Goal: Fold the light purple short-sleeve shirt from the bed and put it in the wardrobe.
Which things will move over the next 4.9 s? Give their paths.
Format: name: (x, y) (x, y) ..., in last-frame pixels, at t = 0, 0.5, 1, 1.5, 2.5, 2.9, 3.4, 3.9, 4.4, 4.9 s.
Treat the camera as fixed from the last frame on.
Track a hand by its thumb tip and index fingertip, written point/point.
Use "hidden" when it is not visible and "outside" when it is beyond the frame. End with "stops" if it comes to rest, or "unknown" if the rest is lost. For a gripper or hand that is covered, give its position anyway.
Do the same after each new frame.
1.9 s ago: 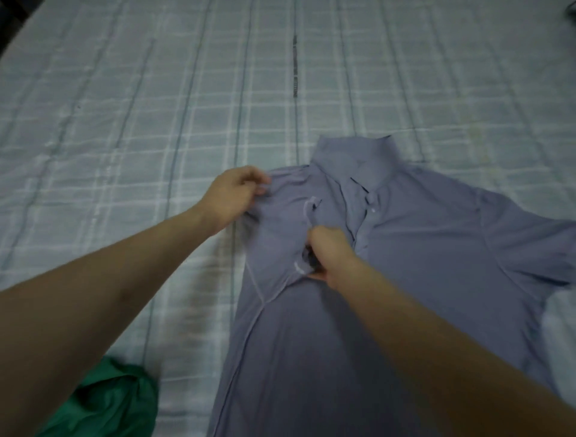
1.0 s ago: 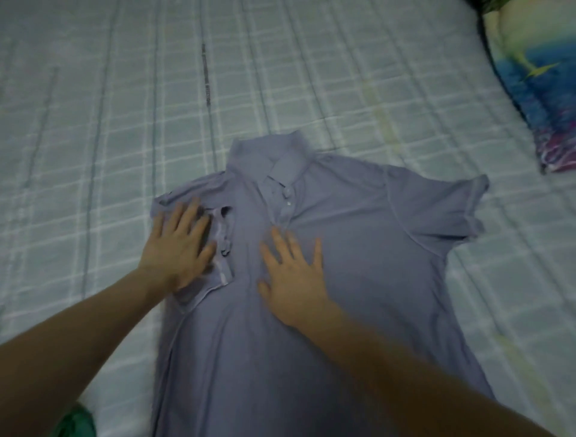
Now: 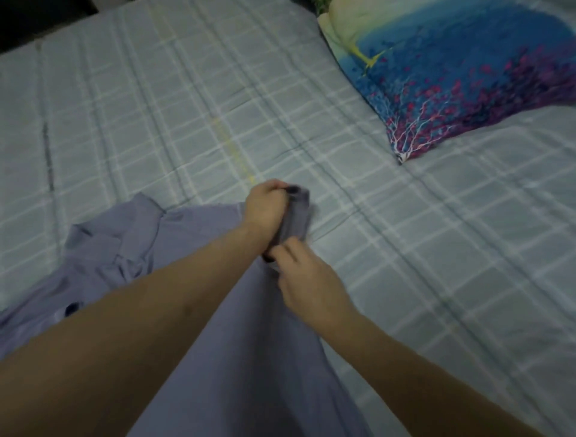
light purple short-sleeve shirt: (225, 338) (198, 357) (167, 371) (165, 363) (163, 382) outside outside outside outside outside
left hand: (279, 199)/(292, 195) (187, 234)/(183, 225) (63, 278)/(61, 263) (58, 271)/(61, 264) (54, 295)/(45, 284) outside outside outside outside outside
right hand: (283, 275)/(267, 256) (244, 288)/(236, 270) (195, 254)/(200, 245) (141, 221)/(131, 219) (173, 238)/(171, 229) (166, 314)/(161, 311) outside/(265, 430) (326, 361)/(332, 359) (267, 434)/(266, 369) (262, 379)/(255, 345)

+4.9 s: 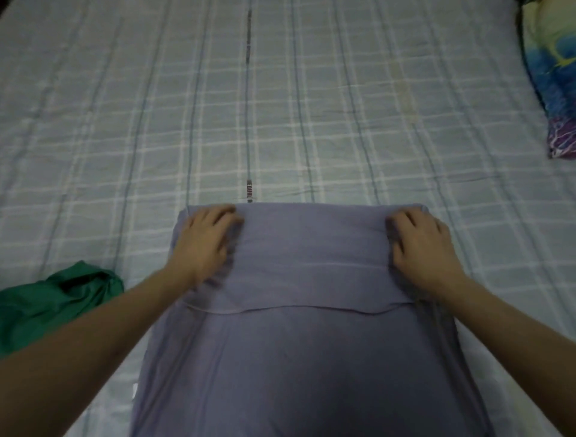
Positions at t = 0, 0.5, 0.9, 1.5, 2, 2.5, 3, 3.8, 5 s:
light purple short-sleeve shirt: (311, 324) (313, 328) (322, 402) (312, 428) (312, 407) (324, 405) (330, 429) outside (215, 412)
left hand: (227, 241)/(236, 221) (210, 213)/(212, 211) (159, 305)/(176, 287) outside (227, 382)/(224, 339) (321, 377)/(313, 333) (327, 395)/(321, 349) (196, 365)/(182, 378) outside/(156, 421)
right hand: (398, 242)/(394, 223) (407, 214)/(412, 209) (488, 313)/(490, 299) outside (416, 379)/(426, 337) (415, 375)/(421, 329) (406, 402)/(421, 403) (240, 432)/(269, 360) outside

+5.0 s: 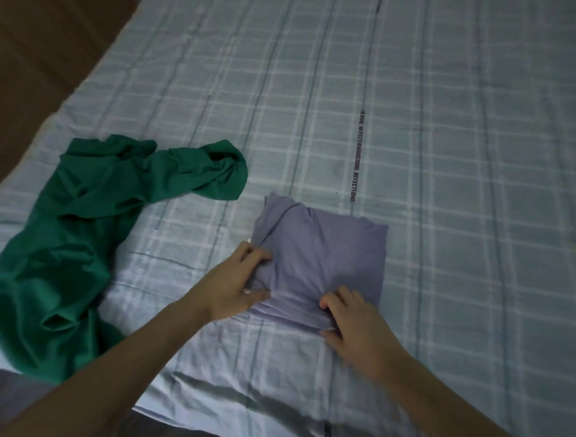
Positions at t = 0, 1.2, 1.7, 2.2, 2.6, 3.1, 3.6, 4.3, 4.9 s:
light purple short-sleeve shirt: (315, 266) (313, 272) (328, 293) outside hidden hidden hidden hidden hidden
left hand: (271, 290)/(272, 256) (301, 234)/(306, 206) (275, 259)/(278, 256) unknown
right hand: (323, 334)/(325, 314) (355, 242)/(363, 212) (380, 271)/(391, 254) (183, 200)/(186, 153) unknown

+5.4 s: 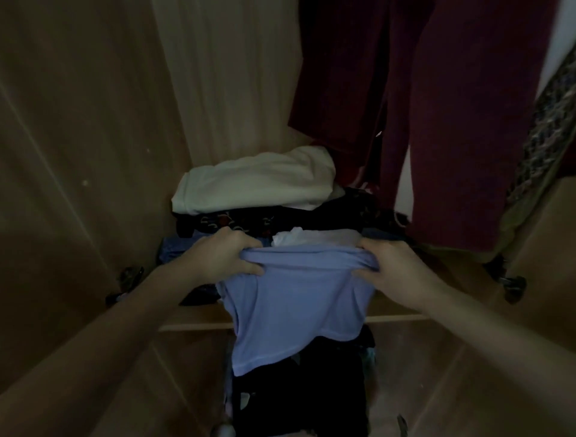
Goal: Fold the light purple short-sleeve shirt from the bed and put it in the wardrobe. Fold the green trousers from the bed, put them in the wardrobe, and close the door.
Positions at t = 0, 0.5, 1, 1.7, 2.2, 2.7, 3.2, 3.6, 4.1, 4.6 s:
light purple short-sleeve shirt: (295, 299) (316, 248) (319, 247) (314, 254) (314, 254) (314, 254) hidden hidden hidden hidden
left hand: (265, 271)/(248, 270) (294, 225)/(293, 223) (312, 213)/(308, 216) (317, 248)/(312, 228) (319, 243)/(314, 230) (407, 392)/(409, 351) outside unknown
right hand: (353, 265)/(369, 271) (344, 207)/(352, 193) (345, 215)/(341, 203) (322, 243)/(329, 229) (329, 243)/(337, 228) (435, 417)/(462, 377) unknown

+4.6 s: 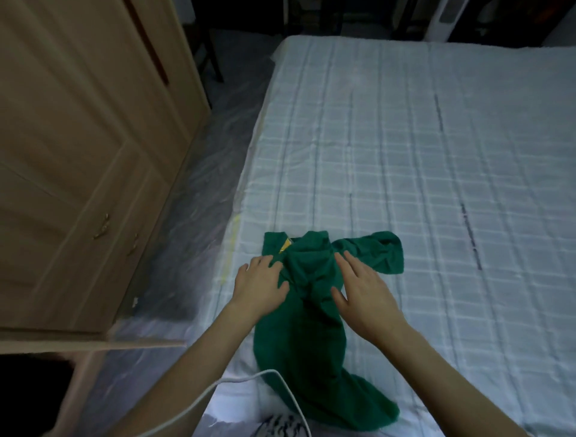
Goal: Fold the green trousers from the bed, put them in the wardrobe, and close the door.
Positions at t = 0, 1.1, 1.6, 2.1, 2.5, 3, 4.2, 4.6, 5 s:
green trousers: (306, 315) (349, 318) (429, 358) (417, 359) (428, 359) (431, 331) (455, 335) (444, 219) (478, 179)
left hand: (287, 281)/(279, 268) (326, 312)/(322, 308) (433, 330)/(409, 326) (408, 332)/(386, 330) (430, 324)/(418, 341) (424, 268)/(407, 287) (385, 317)/(381, 314) (396, 163)/(393, 165) unknown
right hand: (331, 285)/(339, 249) (411, 292)/(410, 291) (473, 334)/(491, 350) (450, 344)/(435, 332) (450, 337)/(434, 326) (465, 302)/(470, 288) unknown

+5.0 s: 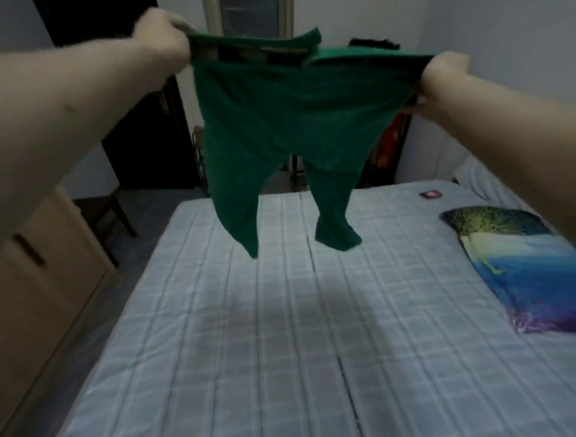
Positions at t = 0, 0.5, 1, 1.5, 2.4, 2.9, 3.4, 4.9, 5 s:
green trousers: (282, 382) (311, 312) outside outside outside (322, 426) (313, 399) (346, 399) (346, 399)

